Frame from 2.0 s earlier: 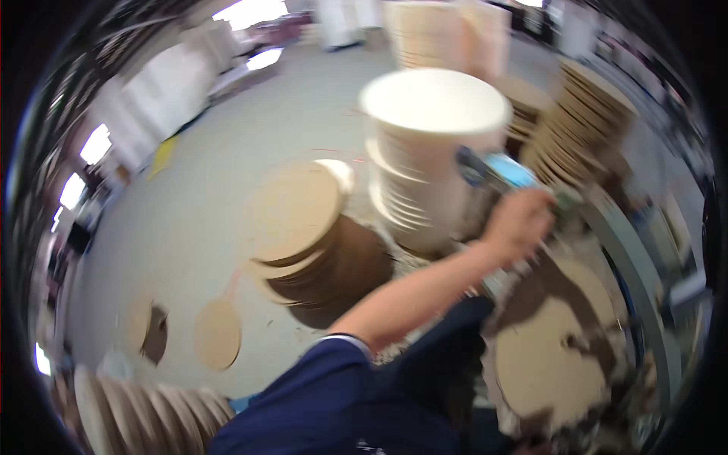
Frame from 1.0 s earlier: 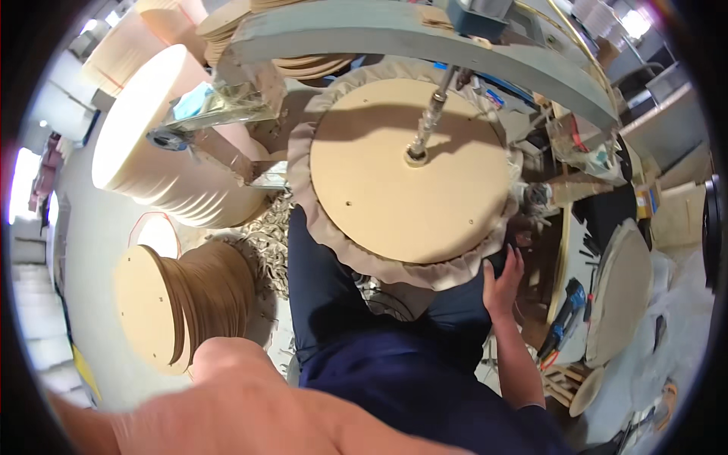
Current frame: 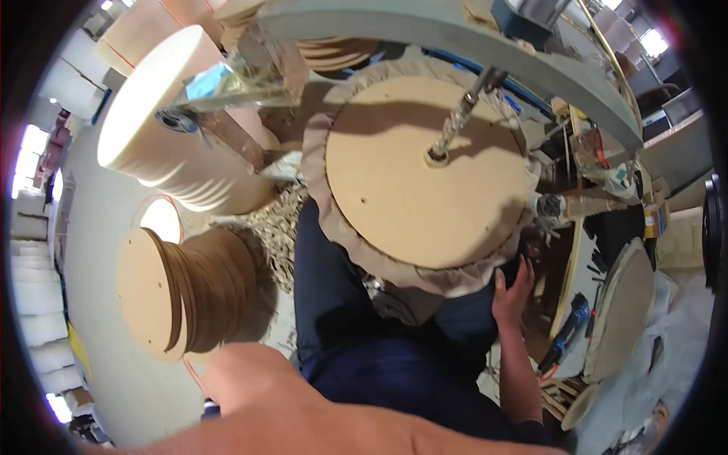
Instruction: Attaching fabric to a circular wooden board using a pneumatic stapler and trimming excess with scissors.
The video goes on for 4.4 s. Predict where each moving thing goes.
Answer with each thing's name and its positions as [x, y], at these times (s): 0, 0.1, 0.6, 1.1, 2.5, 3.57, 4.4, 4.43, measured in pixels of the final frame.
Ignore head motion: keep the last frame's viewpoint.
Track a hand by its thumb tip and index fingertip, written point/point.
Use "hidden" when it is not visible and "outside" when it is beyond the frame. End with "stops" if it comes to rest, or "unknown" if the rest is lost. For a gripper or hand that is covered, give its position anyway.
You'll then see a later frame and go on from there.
beige fabric cover: [427, 279] [427, 279] [427, 279] [452, 279] [446, 251] [488, 242] [499, 232] [500, 232]
blue pneumatic stapler: [571, 325] [571, 325] [571, 325] [571, 325] [571, 325] [536, 309] [506, 272] [510, 275]
left hand: [125, 322]/[158, 208] [135, 326]/[172, 204] [400, 257]/[400, 254] [413, 283]/[426, 268] [427, 238]/[421, 237] [460, 237]/[451, 237] [472, 239]/[471, 229] [473, 246]/[474, 231]
right hand: [499, 272]/[523, 256] [498, 271]/[521, 254] [497, 273]/[521, 257] [498, 275]/[521, 262] [543, 303]/[555, 300] [526, 315]/[523, 320] [492, 280]/[492, 288] [497, 284]/[495, 295]

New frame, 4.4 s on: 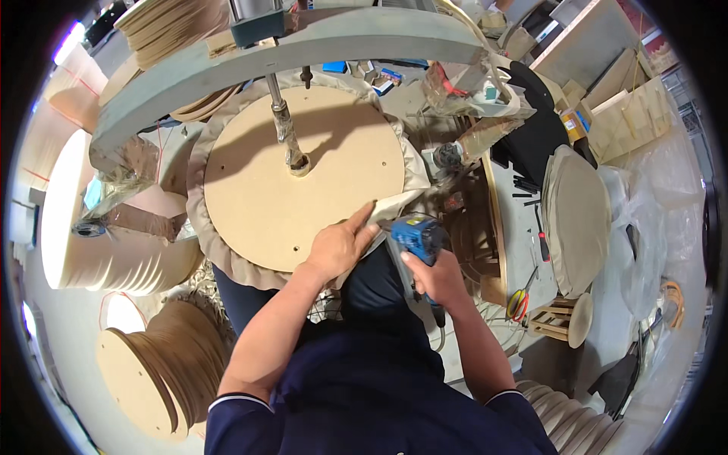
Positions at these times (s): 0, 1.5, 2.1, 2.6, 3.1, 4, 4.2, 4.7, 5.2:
beige fabric cover: [392, 205] [389, 203] [388, 194] [387, 201] [386, 194] [385, 197] [385, 194] [387, 197] [386, 190]
blue pneumatic stapler: [416, 242] [407, 260] [383, 235] [400, 264] [379, 245] [383, 255] [381, 243] [397, 266] [381, 247]
left hand: [369, 230]/[367, 214] [360, 236]/[354, 233] [361, 219]/[352, 221] [352, 243]/[350, 237] [357, 225]/[345, 228] [356, 233]/[342, 234] [358, 224]/[346, 226] [352, 241]/[344, 240] [357, 229]/[345, 230]
right hand: [405, 256]/[410, 267] [400, 279]/[407, 275] [378, 252]/[388, 248] [392, 282]/[399, 277] [372, 262]/[381, 255] [375, 272]/[382, 264] [373, 259]/[383, 258] [389, 283]/[395, 277] [373, 264]/[381, 255]

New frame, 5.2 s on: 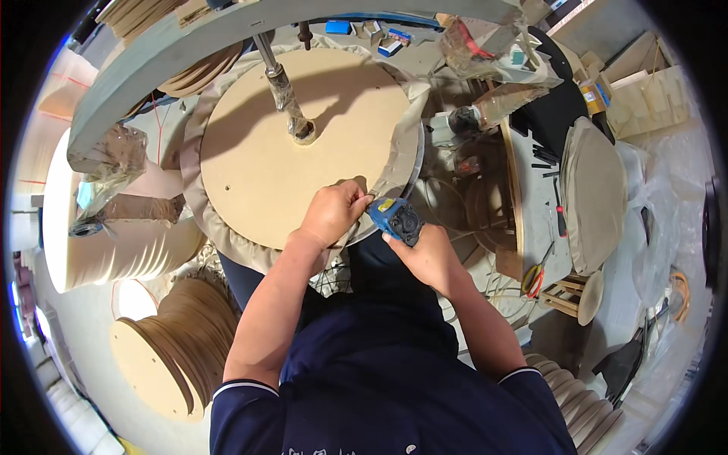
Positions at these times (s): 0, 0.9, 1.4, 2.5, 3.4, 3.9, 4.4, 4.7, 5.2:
blue pneumatic stapler: [397, 221] [400, 232] [426, 233] [432, 233] [431, 223] [410, 233] [421, 213] [429, 234] [401, 219]
left hand: [370, 200]/[358, 201] [371, 208]/[357, 206] [375, 222]/[381, 203] [372, 222]/[380, 206] [389, 214]/[390, 191] [373, 201]/[361, 202] [388, 191]/[382, 176] [371, 216]/[372, 207] [378, 196]/[365, 197]
right hand: [388, 240]/[397, 229] [393, 251]/[399, 239] [414, 250]/[421, 251] [422, 243]/[430, 260] [419, 236]/[426, 251] [402, 252]/[409, 245] [410, 227]/[417, 237] [418, 251]/[421, 253] [393, 236]/[400, 231]

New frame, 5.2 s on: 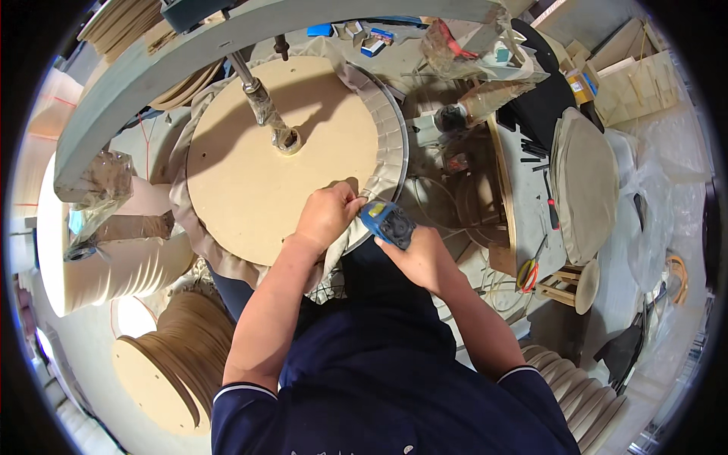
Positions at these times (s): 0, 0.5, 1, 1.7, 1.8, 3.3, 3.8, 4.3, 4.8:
blue pneumatic stapler: [388, 224] [414, 240] [386, 228] [403, 242] [400, 243] [385, 227] [407, 245] [386, 233] [413, 243]
left hand: [364, 202]/[351, 203] [356, 224]/[359, 212] [360, 206]/[346, 207] [358, 220]/[347, 217] [358, 218]/[345, 216] [359, 203]/[349, 205] [353, 226]/[349, 220] [361, 210]/[350, 211] [354, 231]/[357, 218]
right hand: [381, 242]/[388, 235] [404, 257]/[409, 254] [380, 246]/[388, 237] [397, 262]/[402, 252] [394, 263]/[399, 253] [378, 247]/[385, 237] [399, 265]/[406, 257] [380, 254]/[388, 239] [405, 263]/[413, 257]

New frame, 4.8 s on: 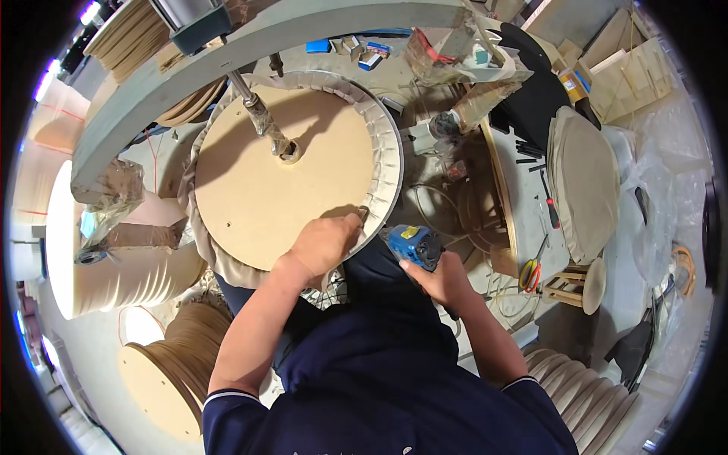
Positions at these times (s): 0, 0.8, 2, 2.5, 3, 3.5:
blue pneumatic stapler: [413, 247] [400, 224] [405, 226] [399, 221] [432, 243] [432, 245]
left hand: [355, 236]/[358, 223] [348, 195]/[349, 199] [115, 218]/[107, 188] [229, 216]/[232, 221] [373, 232]/[369, 209] [356, 219]/[355, 197]
right hand: [405, 266]/[413, 261] [390, 243]/[397, 235] [395, 239]/[410, 250] [389, 237]/[396, 237] [419, 257]/[425, 273] [421, 257]/[427, 270]

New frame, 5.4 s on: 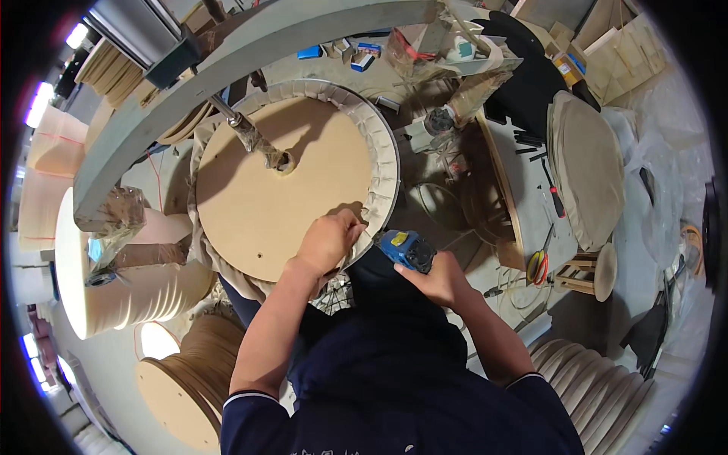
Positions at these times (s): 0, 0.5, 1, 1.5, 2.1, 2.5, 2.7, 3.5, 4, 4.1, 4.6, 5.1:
blue pneumatic stapler: [406, 251] [390, 229] [415, 246] [389, 237] [410, 250] [392, 246] [386, 237] [393, 252] [419, 240] [415, 246] [393, 255] [420, 238]
left hand: [363, 229]/[354, 227] [365, 211]/[355, 214] [363, 233]/[360, 226] [365, 215]/[354, 219] [356, 236]/[355, 230] [361, 226]/[349, 228] [361, 216]/[351, 217] [359, 229]/[348, 230] [364, 244]/[368, 227] [357, 245]/[361, 233] [357, 231]/[346, 232] [366, 242]/[368, 224]
right hand: [400, 269]/[407, 259] [385, 249]/[395, 241] [406, 264]/[416, 264] [385, 255]/[394, 247] [403, 268]/[412, 264] [386, 266]/[394, 257] [380, 255]/[390, 248] [388, 271]/[395, 258] [406, 256]/[419, 270] [406, 263]/[417, 267] [387, 273]/[395, 259] [407, 253]/[416, 264]

